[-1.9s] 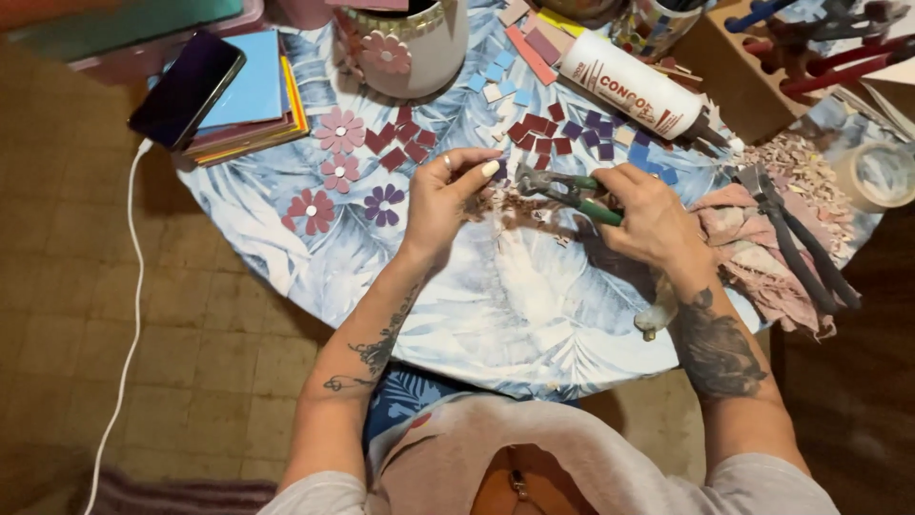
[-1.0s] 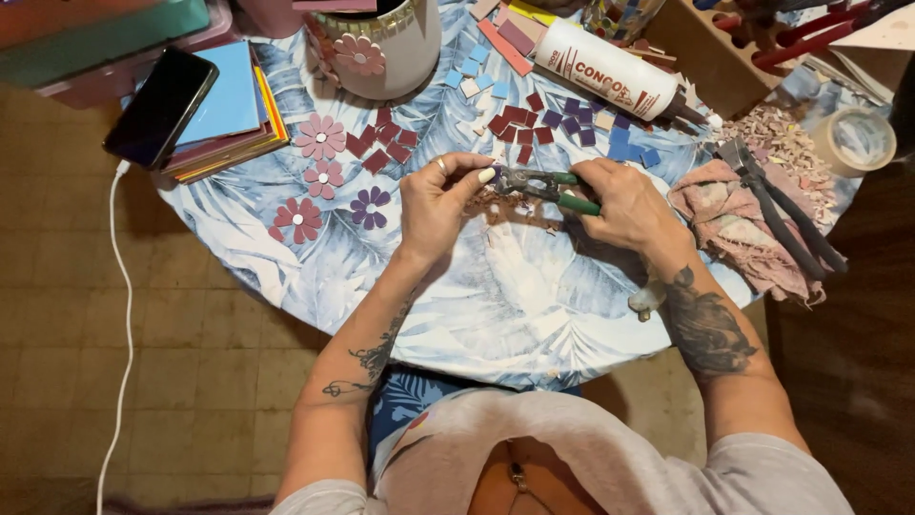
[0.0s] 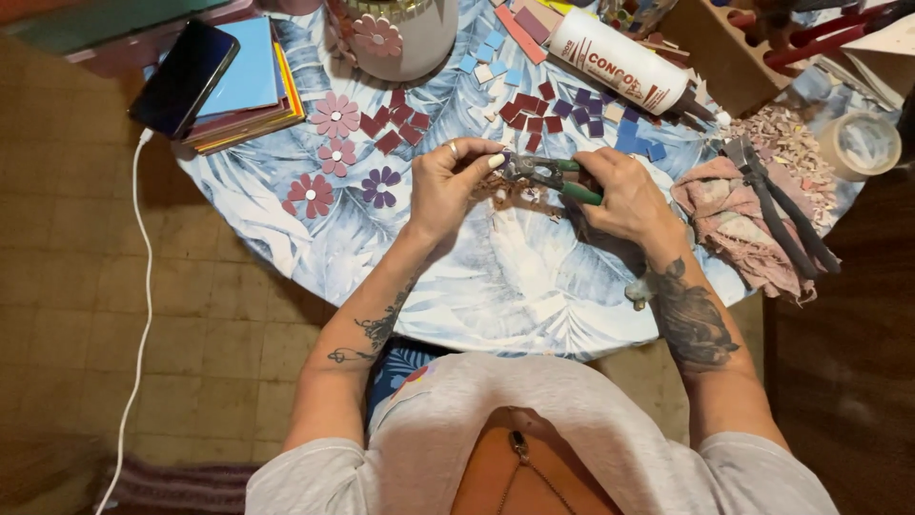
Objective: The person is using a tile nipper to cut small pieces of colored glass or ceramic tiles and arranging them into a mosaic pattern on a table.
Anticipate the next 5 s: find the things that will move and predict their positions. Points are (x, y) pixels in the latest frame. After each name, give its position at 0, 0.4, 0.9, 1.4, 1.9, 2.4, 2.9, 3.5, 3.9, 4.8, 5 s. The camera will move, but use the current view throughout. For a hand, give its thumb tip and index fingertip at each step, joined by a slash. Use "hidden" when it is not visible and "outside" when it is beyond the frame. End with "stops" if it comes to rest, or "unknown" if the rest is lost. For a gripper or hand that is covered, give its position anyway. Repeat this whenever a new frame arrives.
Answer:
right hand: (575, 191)/(571, 163) (578, 188)/(577, 173) (575, 184)/(574, 168) (574, 185)/(574, 164) (574, 187)/(576, 162) (580, 189)/(582, 179) (578, 185)/(576, 163) (574, 185)/(574, 162) (579, 187)/(578, 173) (571, 191)/(571, 166) (570, 192)/(571, 167)

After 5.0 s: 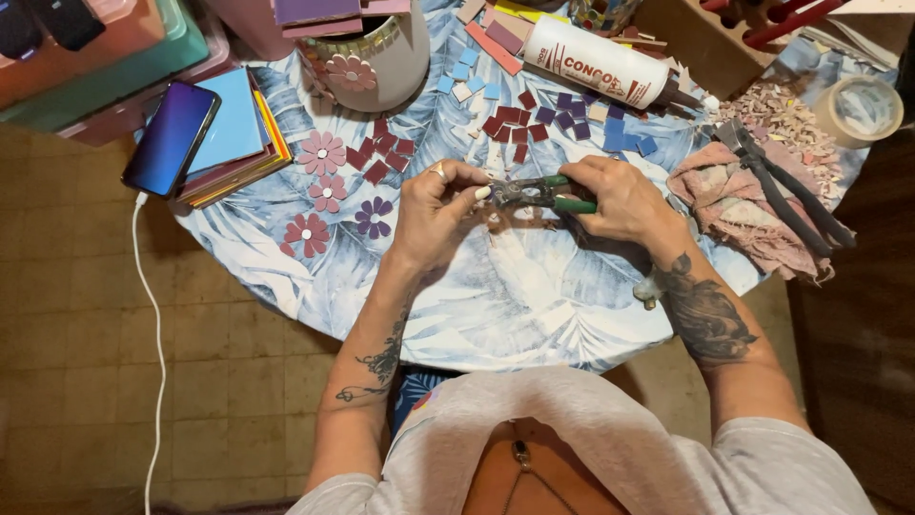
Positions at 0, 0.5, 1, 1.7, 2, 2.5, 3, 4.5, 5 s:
small purple tile piece: (490, 190) (491, 188) (492, 185) (495, 188) (496, 189) (490, 193) (492, 199) (491, 209) (491, 184)
left hand: (485, 190)/(486, 179) (485, 190)/(484, 175) (482, 183)/(484, 199) (487, 184)/(485, 203) (486, 186)/(485, 205) (481, 188)/(481, 206) (482, 192)/(481, 206) (485, 201)/(481, 214) (477, 183)/(478, 202)

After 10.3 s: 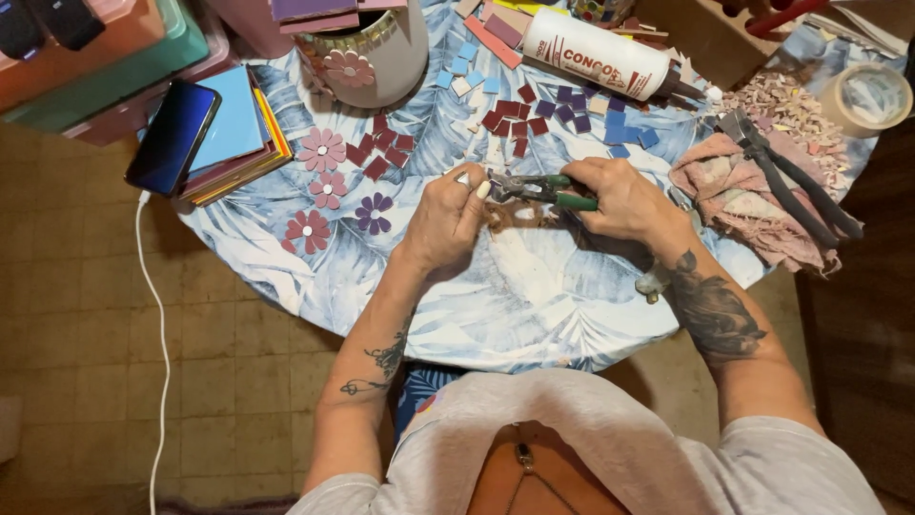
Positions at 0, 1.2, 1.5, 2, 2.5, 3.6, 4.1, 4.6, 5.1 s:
green-handled tile nipper: (548, 190) (548, 183) (582, 170) (580, 196) (573, 204) (558, 185) (552, 193) stops
left hand: (479, 182)/(479, 203) (479, 181)/(481, 202) (499, 193)/(499, 210) (499, 190)/(509, 196) (490, 185)/(499, 194) (474, 186)/(480, 201) (478, 187)/(482, 199) stops
right hand: (565, 198)/(565, 188) (569, 193)/(564, 177) (561, 199)/(552, 186) (556, 232)/(546, 216) (549, 230)/(539, 210) (581, 205)/(571, 179) (581, 208)/(565, 182) stops

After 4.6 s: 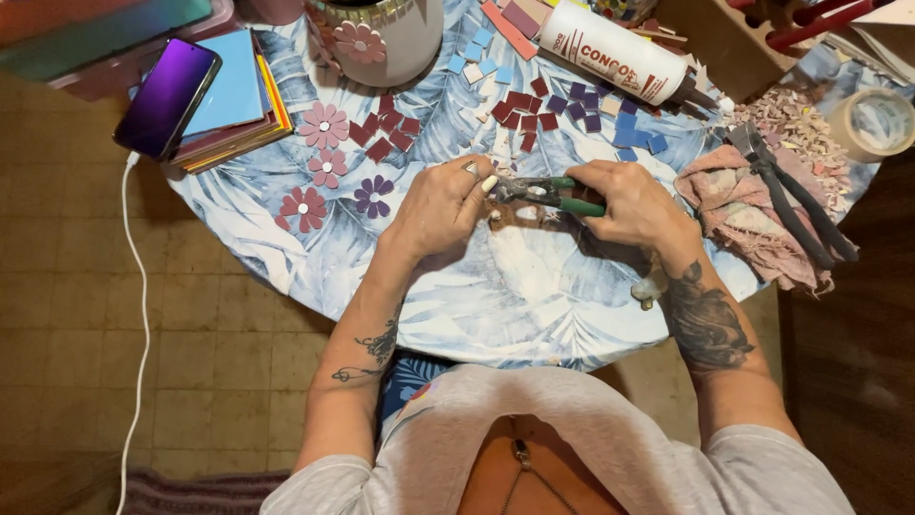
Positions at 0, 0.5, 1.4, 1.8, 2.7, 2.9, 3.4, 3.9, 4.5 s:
green-handled tile nipper: (552, 193) (551, 194) (550, 191) (551, 191) (576, 155) (576, 155) (571, 158) (560, 168) (551, 173)
small purple tile piece: (497, 182) (495, 182) (494, 179) (495, 180) (486, 161) (486, 159) stops
left hand: (489, 180)/(489, 191) (485, 182)/(489, 192) (485, 180)/(491, 189) (485, 180)/(491, 190) (474, 154)/(498, 155) (471, 154)/(498, 150) (470, 152)/(498, 152) (482, 165)/(498, 165) (481, 161)/(489, 172)
right hand: (581, 214)/(566, 180) (581, 212)/(566, 184) (577, 206)/(566, 183) (576, 208)/(565, 181) (591, 188)/(583, 163) (592, 185)/(584, 160) (587, 186)/(580, 159) (586, 190)/(577, 159) (574, 196)/(566, 160)

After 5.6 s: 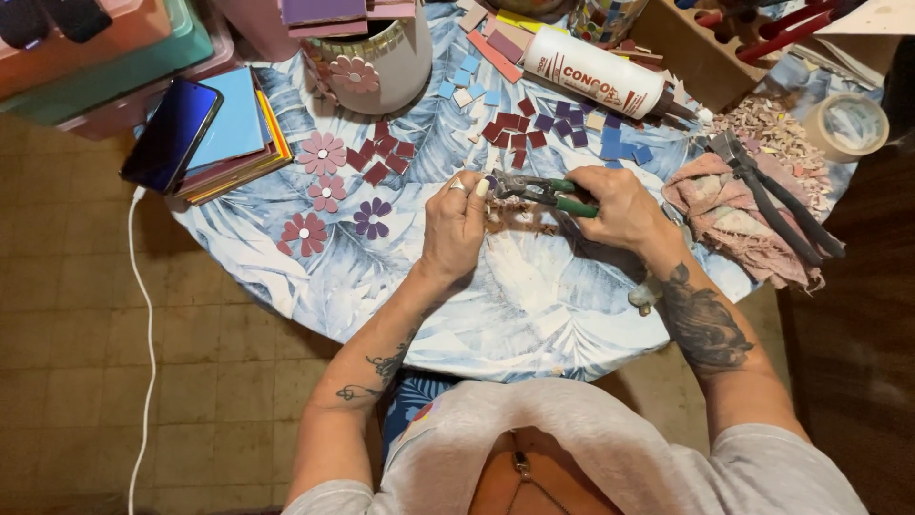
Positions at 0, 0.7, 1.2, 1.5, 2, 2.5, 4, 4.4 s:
green-handled tile nipper: (548, 193) (548, 195) (550, 196) (551, 198) (624, 178) (629, 192) (589, 167) (589, 167)
small purple tile piece: (490, 182) (493, 184) (495, 185) (494, 184) (488, 181) (490, 192) (391, 215) (380, 212)
left hand: (479, 183)/(488, 199) (484, 185)/(489, 198) (483, 186)/(490, 200) (482, 187)/(491, 202) (480, 188)/(494, 196) (485, 203)/(503, 208) (332, 238)/(333, 236) (334, 238)/(337, 237)
right hand: (571, 203)/(564, 188) (572, 209)/(559, 183) (571, 209)/(561, 185) (570, 208)/(563, 191) (631, 216)/(649, 164) (620, 223)/(663, 180) (400, 218)/(405, 206) (391, 217)/(397, 206)

